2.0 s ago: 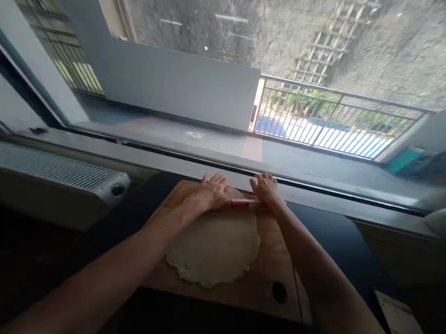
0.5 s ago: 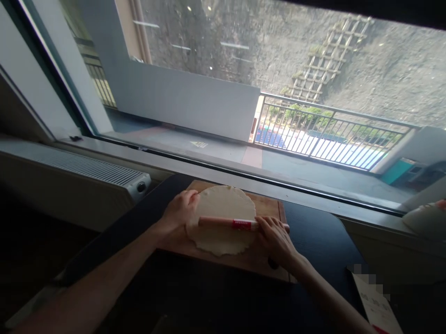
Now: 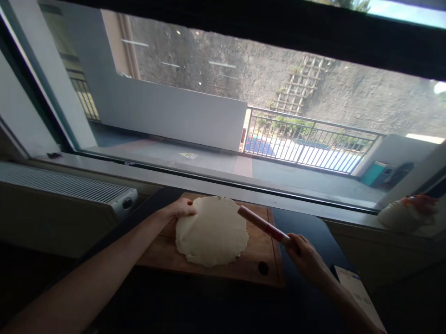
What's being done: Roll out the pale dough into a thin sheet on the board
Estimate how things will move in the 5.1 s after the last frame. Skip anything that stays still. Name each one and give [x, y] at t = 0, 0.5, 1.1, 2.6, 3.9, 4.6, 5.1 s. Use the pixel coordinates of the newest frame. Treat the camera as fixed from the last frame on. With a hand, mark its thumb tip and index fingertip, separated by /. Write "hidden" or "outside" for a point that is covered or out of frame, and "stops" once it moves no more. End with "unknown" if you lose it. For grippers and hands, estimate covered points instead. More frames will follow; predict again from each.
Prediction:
wooden rolling pin with red label: [270, 230] [267, 226] [246, 249] [246, 224] [248, 208] [250, 219] [247, 223]
pale dough sheet: [212, 231] [218, 238] [217, 234] stops
left hand: [197, 214]/[198, 213] [231, 205]/[232, 206] [225, 235]/[230, 223] [239, 221]/[238, 209] [243, 197]/[241, 192] [238, 211]/[236, 201] [233, 222]/[234, 213]
right hand: [290, 248]/[285, 239] [290, 246]/[285, 236] [253, 254]/[252, 254] [258, 207]/[259, 199] [260, 197]/[261, 197] [256, 219]/[259, 210] [255, 226]/[258, 216]

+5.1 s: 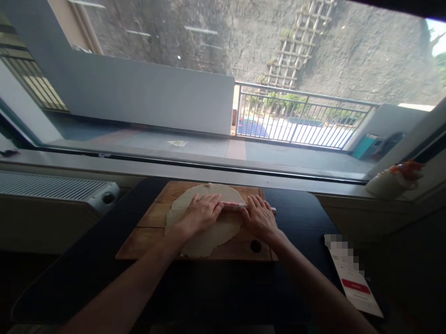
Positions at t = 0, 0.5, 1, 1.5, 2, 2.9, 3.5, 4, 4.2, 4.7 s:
wooden rolling pin with red label: [237, 206] [233, 209] [232, 210] [226, 219] [230, 208] [231, 189] [232, 177] [241, 184] [238, 178] [232, 178]
pale dough sheet: [206, 221] [206, 221] [206, 221] [206, 221] [203, 220] [202, 224] [205, 212] [210, 212] [213, 210] [202, 217]
left hand: [221, 207]/[222, 198] [219, 210]/[220, 201] [218, 211]/[219, 202] [192, 231]/[185, 213] [175, 200]/[179, 197] [182, 202]/[180, 201] [184, 202]/[181, 201] [184, 195]/[182, 200] [185, 199]/[183, 198] [176, 199]/[169, 205]
right hand: [245, 208]/[248, 198] [243, 208]/[245, 200] [242, 207]/[244, 198] [251, 219]/[241, 210] [246, 221]/[246, 216] unknown

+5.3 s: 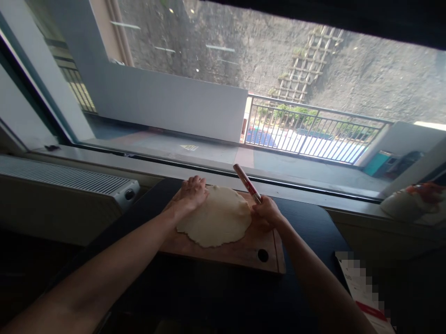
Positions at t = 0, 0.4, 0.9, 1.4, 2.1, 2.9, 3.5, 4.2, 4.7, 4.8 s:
wooden rolling pin with red label: [252, 189] [230, 223] [230, 220] [230, 211] [224, 224] [224, 207] [221, 208] [218, 211] stops
left hand: [212, 194]/[210, 188] [201, 207]/[205, 201] [219, 201]/[216, 192] [218, 192]/[215, 189] [215, 215]/[214, 203] [221, 211]/[222, 200] [219, 208]/[220, 201] [215, 209]/[214, 202] [217, 223]/[221, 208] [215, 224]/[221, 210]
right hand: [252, 207]/[254, 204] [242, 234]/[249, 232] [242, 203]/[243, 196] [247, 188]/[246, 183] [242, 210]/[242, 202] [235, 186]/[232, 183] [224, 182]/[225, 179] [218, 183]/[223, 183] [232, 191]/[233, 192] [233, 191]/[233, 191]

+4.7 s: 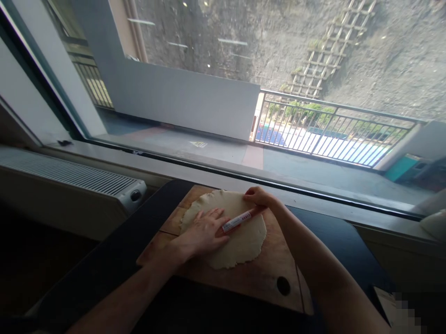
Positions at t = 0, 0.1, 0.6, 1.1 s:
wooden rolling pin with red label: [231, 224] [231, 227] [231, 239] [237, 251]
pale dough sheet: [224, 229] [224, 229] [223, 229] [233, 240]
left hand: [228, 238]/[232, 219] [227, 240]/[233, 222] [219, 252]/[229, 239] [220, 264]/[229, 255]
right hand: [244, 197]/[245, 198] [245, 197]/[245, 197] [243, 199]/[246, 199] [283, 218]/[281, 221]

